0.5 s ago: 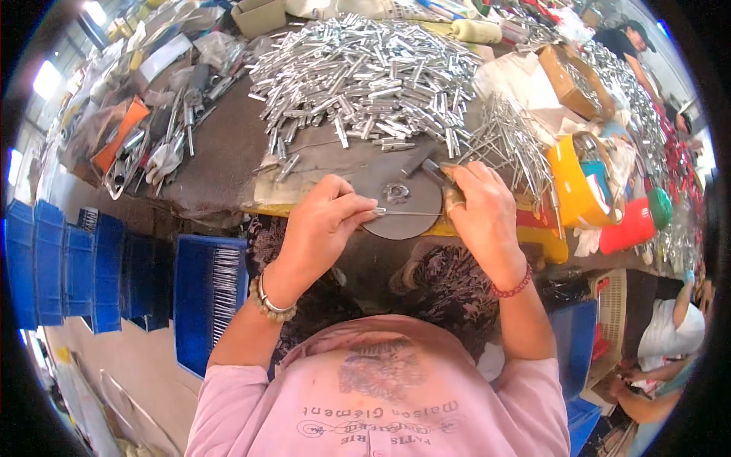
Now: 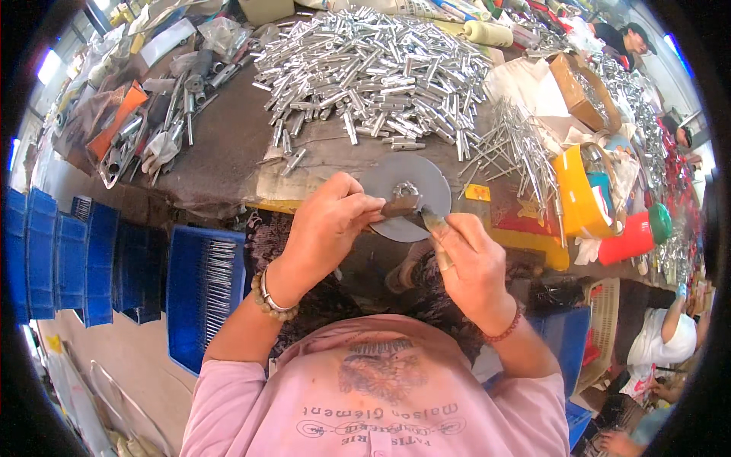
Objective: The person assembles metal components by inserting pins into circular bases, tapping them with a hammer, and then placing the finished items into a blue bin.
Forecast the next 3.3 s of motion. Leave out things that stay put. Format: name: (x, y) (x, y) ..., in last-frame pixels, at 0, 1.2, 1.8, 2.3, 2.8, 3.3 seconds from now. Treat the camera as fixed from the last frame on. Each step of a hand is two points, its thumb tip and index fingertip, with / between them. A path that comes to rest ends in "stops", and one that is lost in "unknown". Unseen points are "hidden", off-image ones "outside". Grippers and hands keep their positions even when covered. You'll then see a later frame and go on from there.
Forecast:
dark-handled hammer: (429, 217) (453, 187) stops
metal pin with silver cylindrical sleeve: (382, 211) (388, 230) (324, 237) (225, 298) hidden hidden
left hand: (373, 218)/(377, 204) (363, 230)/(356, 192) (320, 234)/(297, 195) (217, 292)/(208, 289) (213, 284)/(203, 284) (218, 192)/(215, 189)
right hand: (439, 243)/(432, 225) (400, 274)/(396, 267) (415, 254)/(410, 234) (448, 202)/(444, 190) (445, 208)/(442, 201) (402, 231)/(400, 222)

